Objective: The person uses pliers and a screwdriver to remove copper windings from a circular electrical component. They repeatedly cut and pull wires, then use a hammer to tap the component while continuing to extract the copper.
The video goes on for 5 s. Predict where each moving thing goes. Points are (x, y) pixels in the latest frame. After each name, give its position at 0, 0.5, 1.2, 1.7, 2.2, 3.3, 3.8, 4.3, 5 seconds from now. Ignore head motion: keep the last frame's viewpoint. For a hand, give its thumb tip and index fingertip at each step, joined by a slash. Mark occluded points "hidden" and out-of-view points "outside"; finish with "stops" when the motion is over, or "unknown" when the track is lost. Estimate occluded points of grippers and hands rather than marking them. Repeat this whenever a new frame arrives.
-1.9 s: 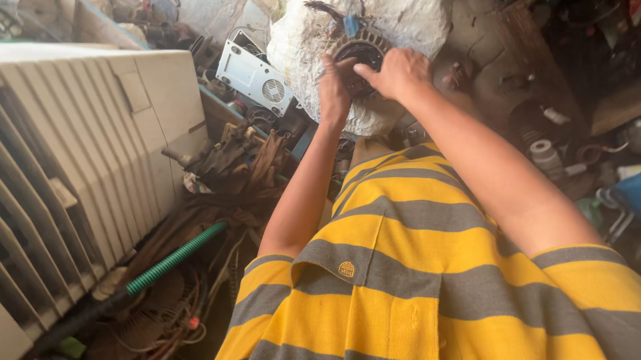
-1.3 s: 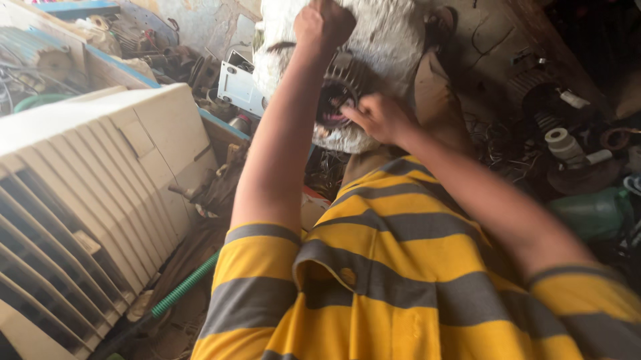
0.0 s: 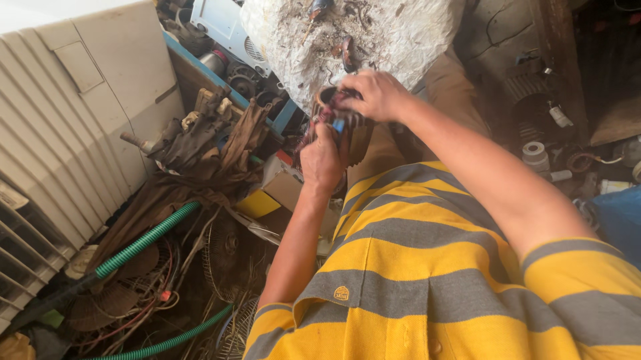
ribbed round motor stator: (346, 125) (366, 85) (381, 76) (382, 78) (385, 83) (360, 76) (376, 80) (384, 49) (381, 52)
bundle of copper wire: (312, 130) (348, 111) (381, 85) (385, 96) (390, 93) (312, 49) (321, 67) (328, 42) (334, 43)
small dark blue scrap piece: (320, 6) (320, 6) (322, 9) hidden hidden outside stops
left hand: (346, 134)/(331, 136) (359, 124)/(356, 123) (402, 104)/(405, 96) (438, 115)/(421, 103) (443, 117)/(431, 92) (370, 80)/(347, 84) (370, 75)/(366, 66) (360, 61)/(356, 64) (364, 70)/(358, 61)
right hand: (342, 106)/(344, 91) (390, 105)/(401, 96) (345, 50)/(339, 49) (316, 47)/(318, 47) (319, 55)/(324, 49) unknown

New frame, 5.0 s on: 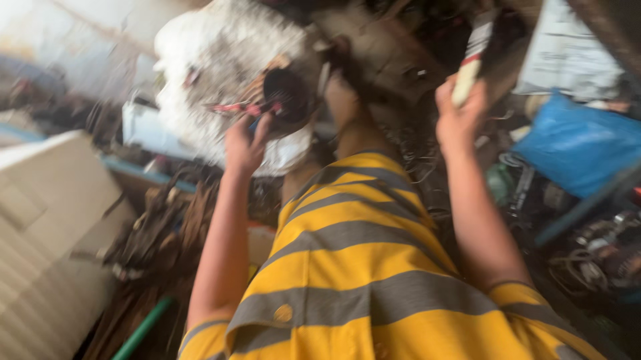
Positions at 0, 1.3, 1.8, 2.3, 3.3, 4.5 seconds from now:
red and white handled pliers: (473, 55) hidden hidden (612, 65) (360, 116) (329, 122)
bundle of copper wire: (240, 108) (230, 123) (230, 121) (232, 118) (238, 108) hidden
left hand: (269, 117)/(265, 114) (266, 129)/(256, 135) (263, 127)/(255, 136) (265, 123)/(259, 125) (278, 111)/(267, 119) (274, 113)/(264, 132)

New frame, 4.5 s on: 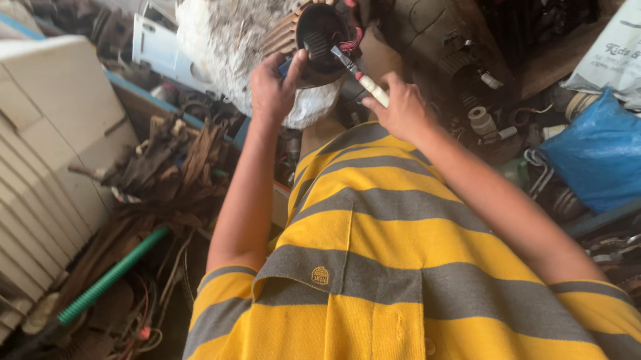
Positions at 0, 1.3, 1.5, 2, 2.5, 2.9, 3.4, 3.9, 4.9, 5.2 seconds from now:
ribbed round motor stator: (316, 42) (303, 67) (300, 70) (283, 64) (290, 51) (286, 45) (275, 43) (282, 46) (315, 57) (317, 62)
red and white handled pliers: (361, 77) (358, 123) (331, 129) (308, 127) (311, 83) (315, 58) (306, 58) (314, 66) (358, 76) (362, 82)
bundle of copper wire: hidden hidden (222, 69) (200, 115) hidden hidden hidden hidden hidden hidden
left hand: (304, 55)/(288, 74) (303, 63)/(306, 59) (291, 77)/(295, 74) (283, 105)/(277, 101) (287, 81)/(280, 78) (276, 52)/(268, 54) (267, 42)/(244, 10) (274, 46)/(269, 11) (312, 12)/(299, 20) (317, 15)/(303, 32)
right hand: (368, 101)/(387, 87) (385, 155)/(343, 133) (360, 155)/(317, 137) (318, 153)/(302, 143) (339, 112)/(334, 112) (337, 85)/(340, 77) (323, 87)/(329, 74) (337, 95)/(342, 68) (378, 94)/(387, 74) (379, 100)/(386, 79)

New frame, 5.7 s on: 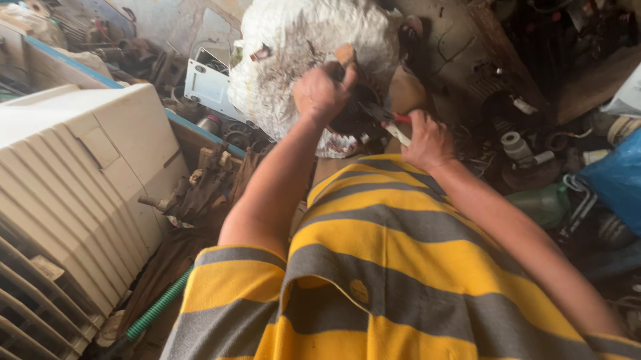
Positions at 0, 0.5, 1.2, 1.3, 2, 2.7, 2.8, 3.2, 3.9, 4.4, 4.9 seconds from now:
red and white handled pliers: (391, 121) (387, 105) (372, 123) (371, 124) (396, 125) (401, 132) (400, 134) (389, 111) (395, 120) (391, 116) (403, 134)
left hand: (354, 68)/(341, 72) (348, 50)/(334, 59) (335, 72)/(322, 77) (335, 73)/(323, 76) (346, 59)/(334, 63) (345, 72)/(334, 77) (345, 72)/(334, 76) (343, 60)/(330, 66) (349, 66)/(336, 69) (348, 65)/(335, 70) (344, 64)/(331, 67)
right hand: (403, 141)/(411, 118) (406, 125)/(412, 103) (391, 141)/(400, 121) (391, 139)/(397, 117) (419, 160)/(404, 118) (434, 147)/(399, 153) (427, 157)/(409, 154) (414, 133)/(413, 118) (410, 136)/(410, 112) (386, 119)/(393, 99) (429, 155)/(408, 131)

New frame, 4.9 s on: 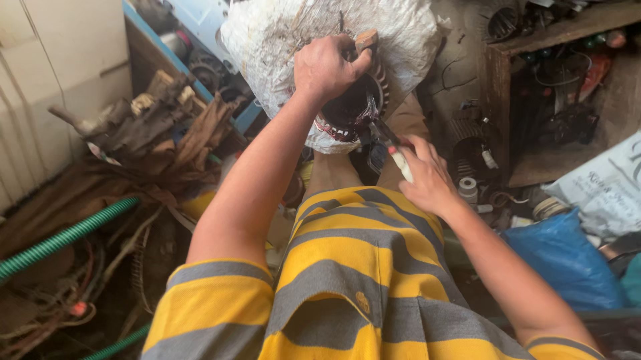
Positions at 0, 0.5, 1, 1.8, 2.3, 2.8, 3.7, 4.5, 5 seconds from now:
red and white handled pliers: (393, 151) (408, 161) (405, 148) (394, 134) (377, 139) (350, 151) (372, 158) (360, 151) (347, 146)
bundle of copper wire: hidden hidden hidden (292, 41) (280, 31) (275, 95) (282, 130) (324, 134) (306, 120)
left hand: (368, 54)/(351, 49) (368, 63)/(353, 60) (370, 64)/(353, 61) (365, 35)/(359, 47) (363, 19)/outside (335, 121)/(324, 114) (332, 175)/(317, 152) (318, 146)/(313, 164) (322, 131)/(308, 135)
right hand: (408, 181)/(399, 150) (449, 185)/(395, 174) (439, 170)/(401, 161) (399, 152)/(400, 135) (382, 153)/(390, 137) (358, 171)/(352, 153) (383, 196)/(358, 175) (365, 166)/(349, 150) (361, 174)/(344, 146)

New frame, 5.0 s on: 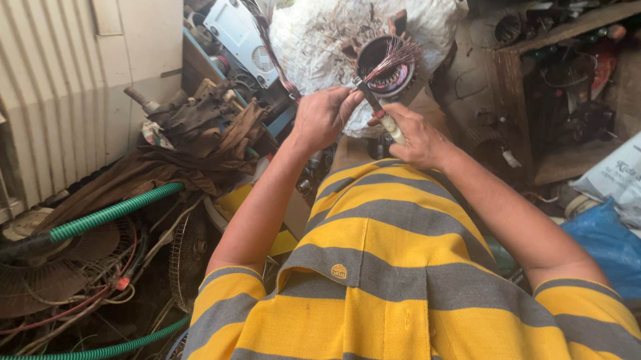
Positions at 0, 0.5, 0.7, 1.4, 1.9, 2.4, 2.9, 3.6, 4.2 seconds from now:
bundle of copper wire: (346, 90) (339, 91) (345, 85) (330, 85) (364, 85) (342, 62) (364, 86) (365, 56) (376, 103)
left hand: (361, 95)/(345, 107) (357, 102)/(335, 103) (354, 96)/(338, 102) (344, 80)/(336, 100) (352, 97)/(345, 119) (320, 67)/(321, 102) (346, 100)/(362, 125) (354, 73)/(362, 90) (377, 113)/(361, 122)
right hand: (396, 142)/(379, 116) (392, 154)/(377, 139) (393, 150)/(368, 117) (395, 142)/(378, 108) unknown

